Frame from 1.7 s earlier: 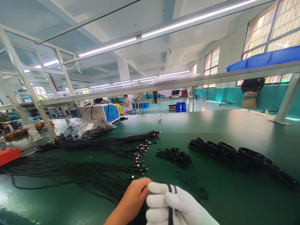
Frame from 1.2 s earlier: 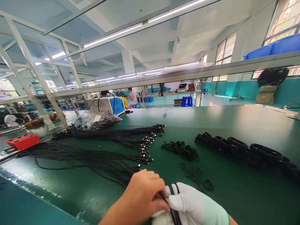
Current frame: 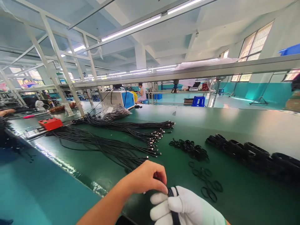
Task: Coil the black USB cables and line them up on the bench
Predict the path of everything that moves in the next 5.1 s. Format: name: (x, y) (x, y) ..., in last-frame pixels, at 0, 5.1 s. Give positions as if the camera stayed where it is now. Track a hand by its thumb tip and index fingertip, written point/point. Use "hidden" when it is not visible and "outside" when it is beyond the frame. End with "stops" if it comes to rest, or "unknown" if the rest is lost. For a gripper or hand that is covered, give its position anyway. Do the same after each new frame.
black USB cable: (173, 205) (176, 222)
left hand: (167, 189)/(164, 187) outside
right hand: (178, 206)/(167, 201) (164, 219)/(155, 209)

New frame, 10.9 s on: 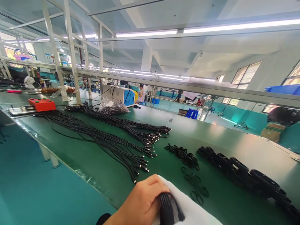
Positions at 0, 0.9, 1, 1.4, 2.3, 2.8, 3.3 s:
black USB cable: (167, 207) (167, 197) (167, 197) (165, 196) (161, 200) (167, 193) (171, 201)
left hand: (162, 193)/(173, 202) (157, 184)/(163, 186) (158, 185)/(163, 186) (157, 186)/(159, 180) (153, 188)/(163, 188) (155, 202)/(159, 195) (158, 187)/(162, 184)

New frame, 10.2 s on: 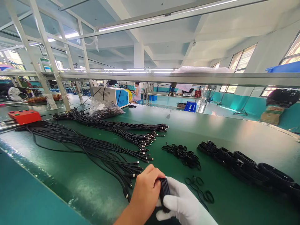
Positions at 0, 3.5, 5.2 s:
black USB cable: (165, 194) (216, 145) (216, 145)
black USB cable: hidden (123, 143) (174, 196)
left hand: (154, 181)/(165, 180) (111, 138)/(115, 138) (160, 204)/(154, 206)
right hand: (165, 201)/(155, 183) (178, 169)/(174, 162) (173, 182)/(159, 183)

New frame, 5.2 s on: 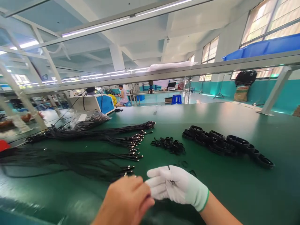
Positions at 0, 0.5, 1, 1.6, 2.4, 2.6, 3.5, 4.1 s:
black USB cable: (164, 184) (160, 199) (164, 180) (164, 187) (160, 194) (166, 177) (163, 181) (161, 188)
left hand: (152, 195)/(148, 198) (153, 173)/(152, 177) (155, 202)/(148, 211) (142, 172)/(144, 181) (151, 176)/(151, 183) (143, 179)/(145, 186) (145, 180)/(150, 189) (156, 188)/(152, 194)
right hand: (161, 172)/(150, 176) (157, 198)/(145, 203) (158, 171)/(155, 173) (166, 181)/(162, 178) (163, 201)/(157, 190) (163, 167)/(156, 162) (161, 171)/(152, 164) (152, 183)/(149, 181)

